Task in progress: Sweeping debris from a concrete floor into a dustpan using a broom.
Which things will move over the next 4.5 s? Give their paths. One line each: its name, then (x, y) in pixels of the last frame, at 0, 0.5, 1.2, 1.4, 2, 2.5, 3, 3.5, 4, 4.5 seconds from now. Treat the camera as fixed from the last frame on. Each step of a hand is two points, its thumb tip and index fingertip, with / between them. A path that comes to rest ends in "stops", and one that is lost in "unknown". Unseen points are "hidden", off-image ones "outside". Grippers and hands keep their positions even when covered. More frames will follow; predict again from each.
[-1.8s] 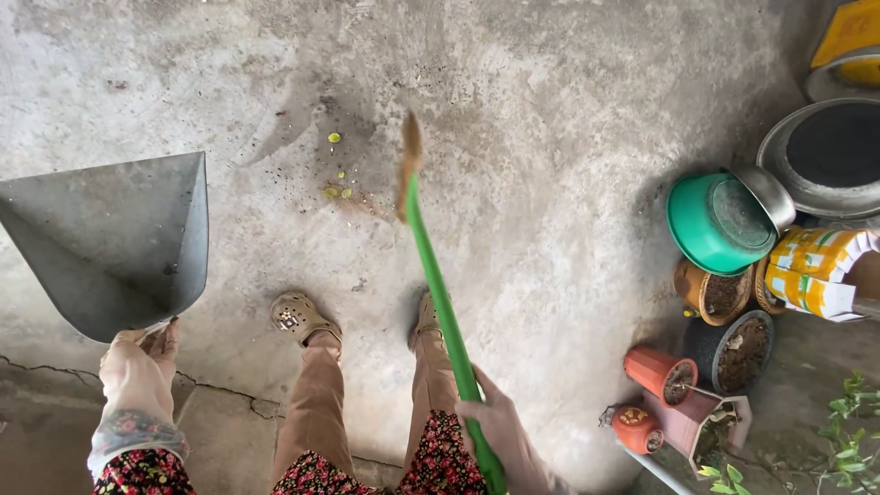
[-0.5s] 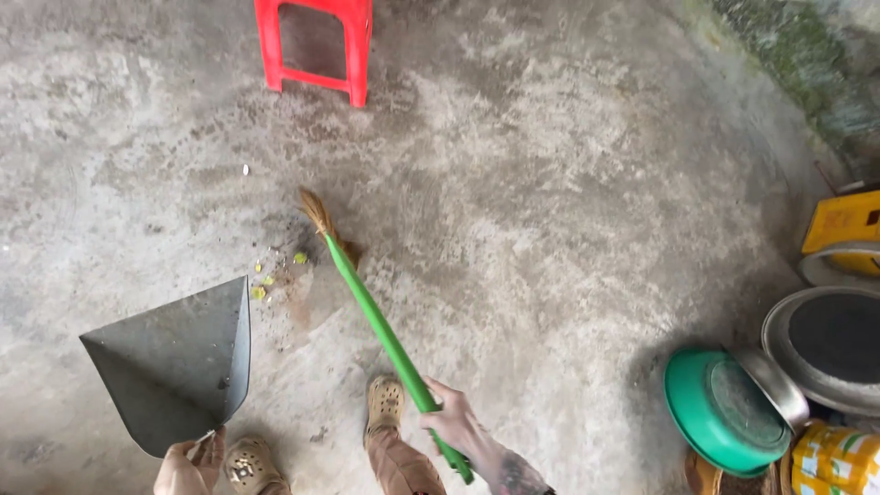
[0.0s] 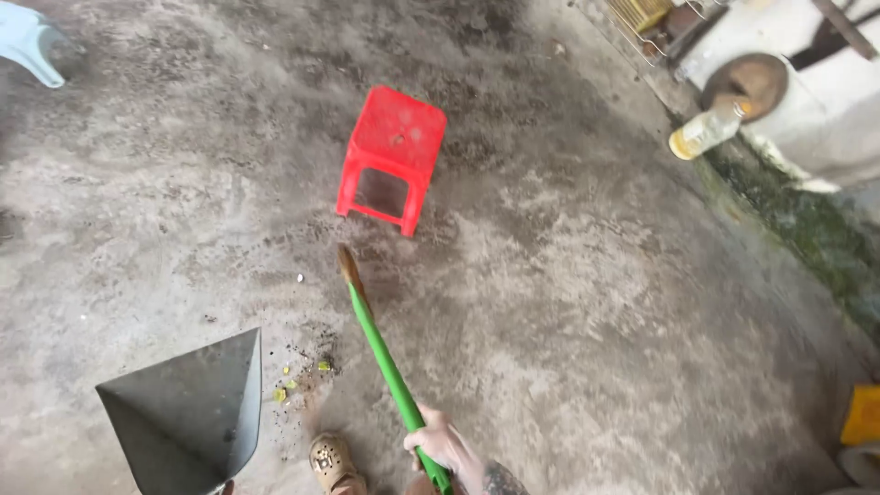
straw broom with green handle: (385, 360) (419, 167) (557, 121) (484, 128) (487, 60) (442, 151) (493, 259) (372, 85) (462, 280) (336, 173)
gray metal dustpan: hidden hidden (350, 238) (355, 257) (394, 239) (424, 358) (488, 404) (423, 307) (473, 414) (433, 373)
red plastic stool: (392, 155) (392, 155) (585, 87) (587, 75) stops
right hand: (412, 443)/(407, 404) (446, 221)/(436, 206) (559, 161)/(561, 162) (496, 159)/(492, 162) (492, 90)/(494, 91) (521, 160)/(495, 163) (520, 219)/(503, 235) (426, 71)/(404, 77) (490, 222)/(469, 250) (389, 133)/(367, 136)

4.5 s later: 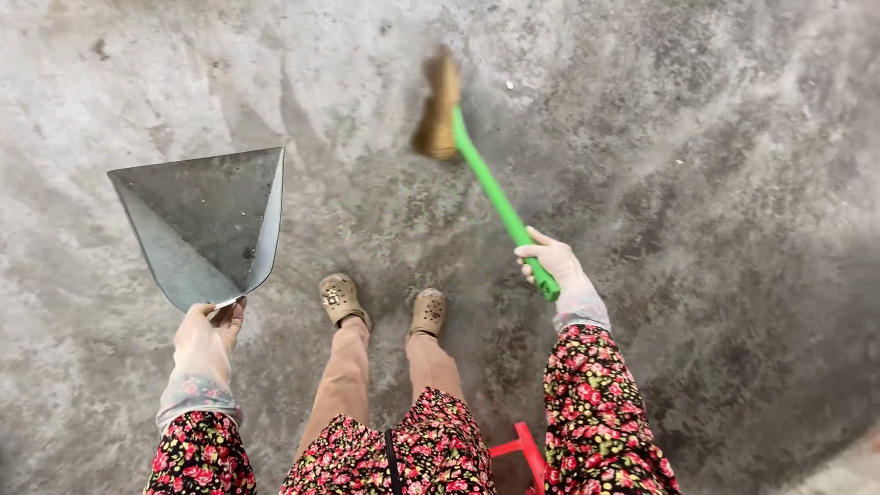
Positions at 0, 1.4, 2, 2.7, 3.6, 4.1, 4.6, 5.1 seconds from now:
straw broom with green handle: (483, 175) (147, 176) (419, 14) outside outside outside outside outside
gray metal dustpan: (206, 224) (8, 200) (80, 77) outside outside outside outside outside
left hand: (207, 307)/(214, 306) (38, 285)/(56, 288) (75, 168)/(92, 174) (10, 97)/(30, 105) outside outside outside outside
right hand: (515, 253)/(524, 227) (211, 224)/(203, 206) (426, 92)/(439, 80) outside outside outside outside outside

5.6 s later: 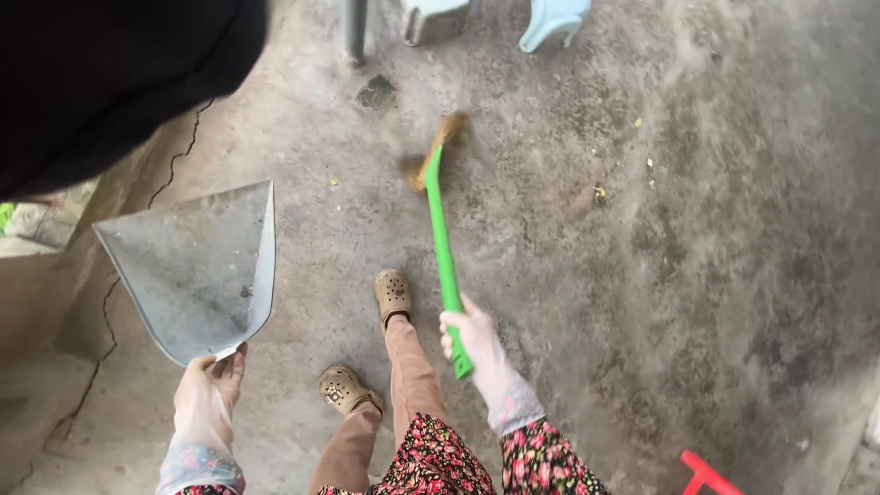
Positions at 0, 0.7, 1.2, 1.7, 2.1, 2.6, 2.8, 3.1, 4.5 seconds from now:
straw broom with green handle: (441, 241) (547, 200) (587, 28) outside (630, 63) outside outside outside outside
gray metal dustpan: (195, 269) (281, 206) (352, 132) (371, 59) (409, 51) outside outside outside outside
small pale gray plastic stool: (435, 18) (435, 18) (435, 18) outside outside stops
small light blue plastic stool: (554, 22) (554, 22) (554, 22) (554, 22) (554, 22) outside outside outside outside
left hand: (207, 355)/(213, 350) (278, 291)/(281, 289) (342, 210)/(340, 214) (347, 114)/(346, 123) (387, 98)/(387, 108) outside outside outside outside
right hand: (445, 314)/(446, 288) (576, 276)/(565, 257) (602, 99)/(590, 88) (517, 16)/(501, 17) (652, 113)/(640, 117) outside/(711, 1) outside (675, 21)/(658, 31) outside

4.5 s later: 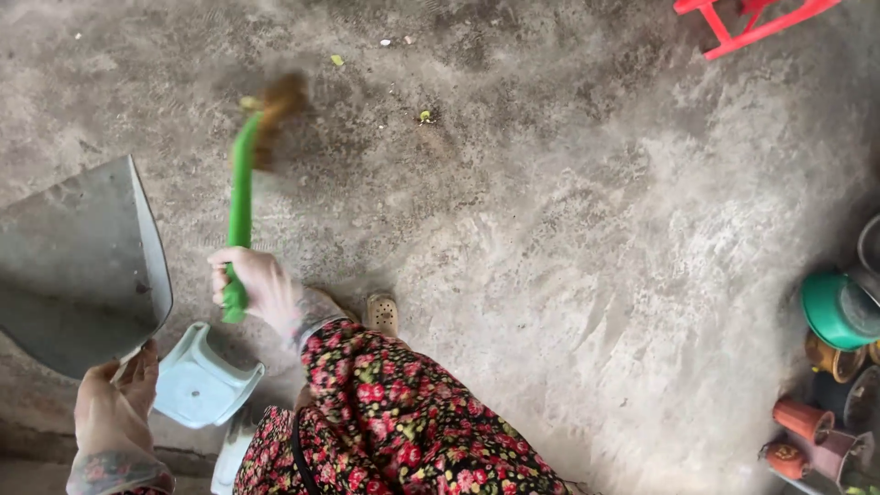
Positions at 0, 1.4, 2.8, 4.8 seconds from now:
straw broom with green handle: (242, 193) (400, 74) outside outside
gray metal dustpan: (80, 272) (119, 173) (14, 161) outside
left hand: (111, 365)/(130, 353) (146, 259)/(155, 256) (97, 224)/(113, 223) outside
right hand: (216, 260)/(226, 259) (447, 179)/(440, 161) (330, 24)/(335, 26) outside

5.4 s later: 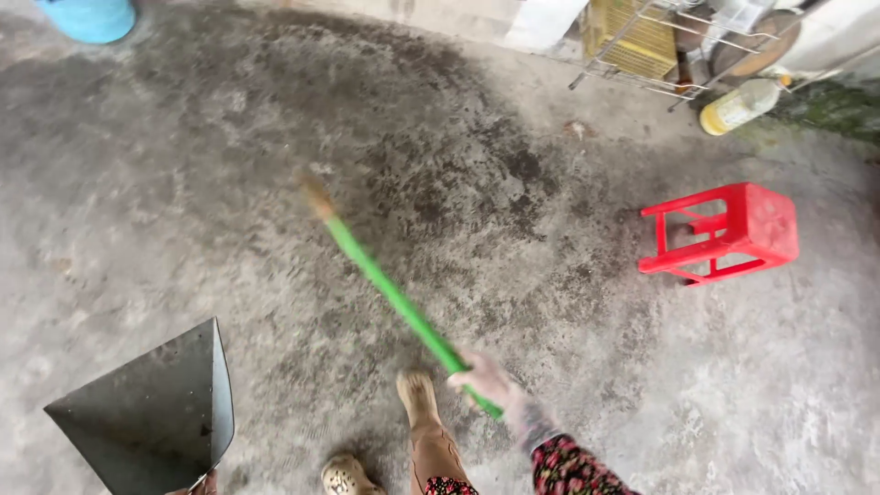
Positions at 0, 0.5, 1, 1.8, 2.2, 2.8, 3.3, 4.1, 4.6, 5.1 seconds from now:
straw broom with green handle: (393, 296) (463, 155) (325, 184) (314, 120) (176, 207) outside outside (109, 333) outside outside
gray metal dustpan: (215, 383) (219, 307) (209, 279) (192, 375) (177, 330) (153, 261) (133, 203) outside outside outside
right hand: (452, 386)/(448, 347) (448, 208)/(455, 205) (405, 236)/(398, 223) (338, 183)/(342, 168) (271, 224)/(260, 218) (290, 7)/outside outside (205, 269)/(187, 269) (206, 457)/(210, 450) outside

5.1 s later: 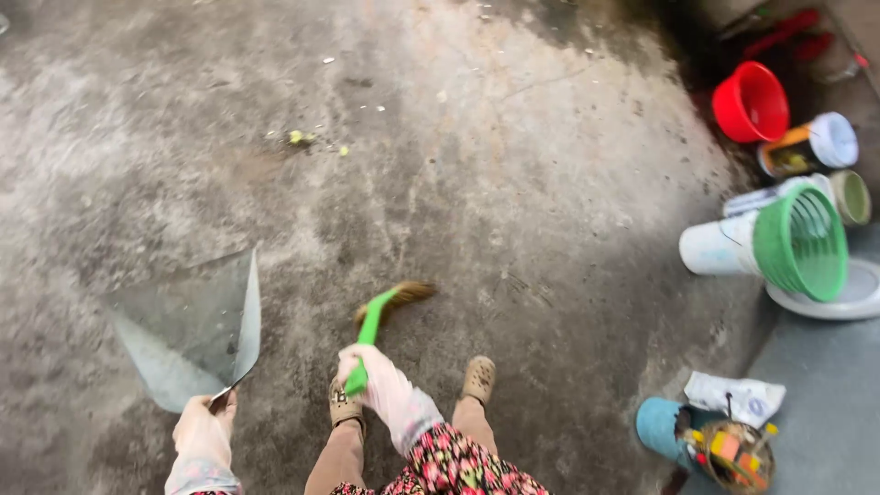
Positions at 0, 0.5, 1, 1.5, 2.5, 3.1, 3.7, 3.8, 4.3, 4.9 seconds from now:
straw broom with green handle: (370, 327) (408, 202) (373, 161) (371, 57) (278, 181) (297, 190) (404, 146) (408, 126) (372, 97) (363, 144)
gray metal dustpan: (188, 327) (182, 351) (219, 278) (218, 266) (112, 322) (154, 302) (249, 259) (247, 253) (255, 240) (259, 219)
left hand: (205, 396)/(213, 396) (208, 413)/(213, 410) (255, 337)/(259, 340) (251, 322)/(254, 325) (147, 379)/(151, 378) (201, 353)/(205, 353) (287, 305)/(290, 306) (285, 301)/(287, 304) (276, 289)/(280, 293) (239, 264)/(236, 263)
right hand: (345, 351)/(351, 357) (420, 261)/(420, 260) (390, 225)/(392, 215) (397, 112)/(397, 104) (326, 230)/(322, 218) (381, 202)/(372, 191) (464, 134)/(450, 127) (465, 112)/(453, 111) (441, 116)/(432, 105) (428, 227)/(435, 204)

